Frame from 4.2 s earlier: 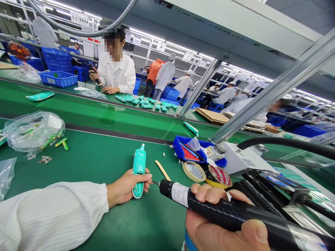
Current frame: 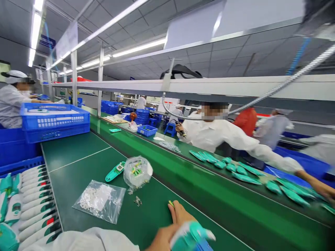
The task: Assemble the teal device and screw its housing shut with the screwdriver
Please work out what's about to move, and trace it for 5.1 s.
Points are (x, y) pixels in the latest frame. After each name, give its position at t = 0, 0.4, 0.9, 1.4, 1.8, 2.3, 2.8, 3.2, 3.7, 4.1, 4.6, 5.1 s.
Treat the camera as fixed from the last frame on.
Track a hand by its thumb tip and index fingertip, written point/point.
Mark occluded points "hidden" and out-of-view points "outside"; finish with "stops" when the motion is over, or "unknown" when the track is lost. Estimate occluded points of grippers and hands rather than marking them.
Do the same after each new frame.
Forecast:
teal and white device: hidden outside outside outside outside outside outside outside outside outside outside (199, 192)
green and yellow battery: (171, 204) outside outside hidden outside outside outside outside outside outside hidden hidden
right hand: (168, 203)/(171, 209) outside unknown

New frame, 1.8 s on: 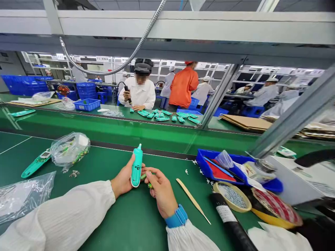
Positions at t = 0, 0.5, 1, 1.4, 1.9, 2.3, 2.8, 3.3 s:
teal and white device: (137, 166) (137, 166) (138, 165) (138, 167) (139, 170) (140, 170) (142, 169) (133, 137)
green and yellow battery: (144, 176) (138, 182) (138, 178) (136, 178) (137, 179) (138, 180) hidden hidden
green and yellow battery: (150, 185) (142, 195) (141, 190) (151, 178) (147, 179) (141, 180) (138, 186) hidden
left hand: (135, 154)/(144, 165) (133, 153)/(144, 165) (136, 155)/(146, 167) (137, 154)/(144, 168) (141, 156)/(148, 168) (143, 158)/(148, 170) (151, 170)/(151, 171) (133, 142)/(130, 138)
right hand: (147, 170)/(145, 170) (136, 181)/(133, 179) (136, 175)/(135, 175) (145, 175)/(142, 169) (147, 173)/(143, 166) (145, 175)/(143, 168) (140, 177)/(144, 175) (143, 175)/(144, 172)

